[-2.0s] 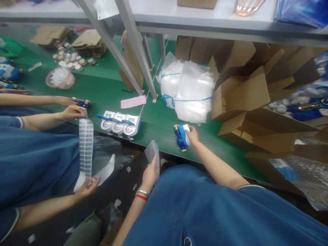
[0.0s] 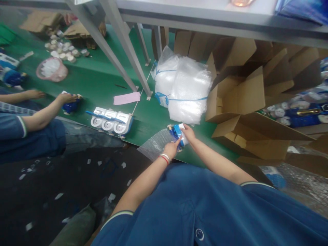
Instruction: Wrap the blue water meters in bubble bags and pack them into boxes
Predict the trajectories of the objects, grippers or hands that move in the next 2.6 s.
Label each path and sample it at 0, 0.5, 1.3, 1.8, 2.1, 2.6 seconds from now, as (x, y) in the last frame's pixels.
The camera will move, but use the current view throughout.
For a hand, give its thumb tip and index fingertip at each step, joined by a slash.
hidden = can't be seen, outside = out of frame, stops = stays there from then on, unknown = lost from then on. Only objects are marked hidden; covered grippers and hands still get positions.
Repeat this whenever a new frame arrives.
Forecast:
blue and white water meter: (179, 135) (179, 136) (180, 136) (177, 139) (175, 140) (166, 145)
clear bubble bag: (155, 145) (156, 143) (157, 141) (151, 148) (143, 164) (139, 176)
left hand: (175, 146)/(181, 137) (174, 146)/(181, 136) (173, 145)/(181, 136) (159, 155)/(157, 141) (139, 169)/(127, 159) (132, 183)/(117, 177)
right hand: (182, 129)/(182, 124) (182, 129)/(181, 124) (180, 128)/(179, 123) (195, 131)/(193, 130) (185, 136)/(183, 133) (167, 143)/(172, 137)

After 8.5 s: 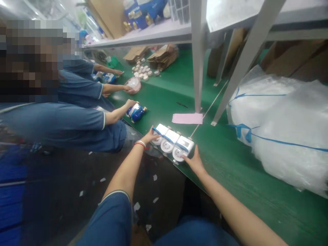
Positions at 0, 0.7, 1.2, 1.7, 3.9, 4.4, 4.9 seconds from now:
blue and white water meter: (182, 153) (199, 158) (230, 188) (230, 182) (226, 182) (226, 182) (227, 185)
blue and white water meter: (170, 141) (218, 170) (259, 212) (252, 202) (255, 192) (254, 193) (249, 189)
blue and white water meter: (182, 149) (243, 186) outside outside outside outside outside
right hand: (184, 158)/(197, 147) (236, 182)/(258, 177) (285, 235)/(326, 229) (286, 233)/(284, 217) (308, 238)/(303, 224) outside/(312, 230) outside/(292, 245)

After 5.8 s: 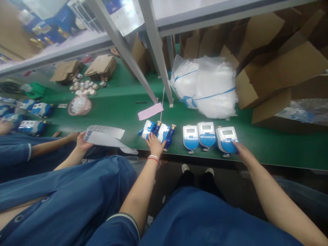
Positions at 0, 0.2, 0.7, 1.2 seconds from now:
blue and white water meter: (227, 139) (227, 140) (227, 138) (235, 134)
left hand: (166, 141)/(156, 134) (191, 144)/(182, 133) (214, 143)/(208, 131) (203, 142)/(195, 135)
right hand: (234, 143)/(229, 142) (230, 139)/(228, 137) (229, 139)/(227, 139) (233, 142)/(239, 136)

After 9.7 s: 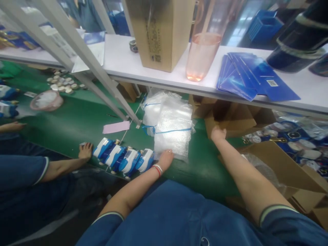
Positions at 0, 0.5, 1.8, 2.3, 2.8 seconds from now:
blue and white water meter: (146, 161) (146, 161) (154, 166) (158, 166) (154, 168)
clear bubble bag: (173, 131) (167, 141) outside outside outside
open cardboard box: (222, 134) (213, 149) stops
left hand: (172, 156)/(173, 156) (165, 169)/(163, 171) outside (92, 243)/(97, 239) (103, 245)/(106, 241)

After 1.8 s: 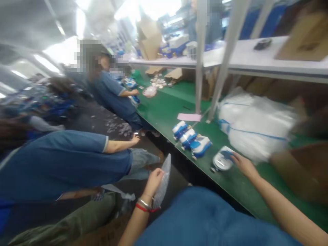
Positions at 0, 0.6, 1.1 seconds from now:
clear bubble bag: (163, 181) (189, 185) (206, 189)
left hand: (164, 172)/(163, 176) (187, 177)/(185, 178) (195, 183)/(192, 184)
right hand: (233, 157)/(230, 153) (240, 167)/(236, 164) (230, 164)/(231, 159)

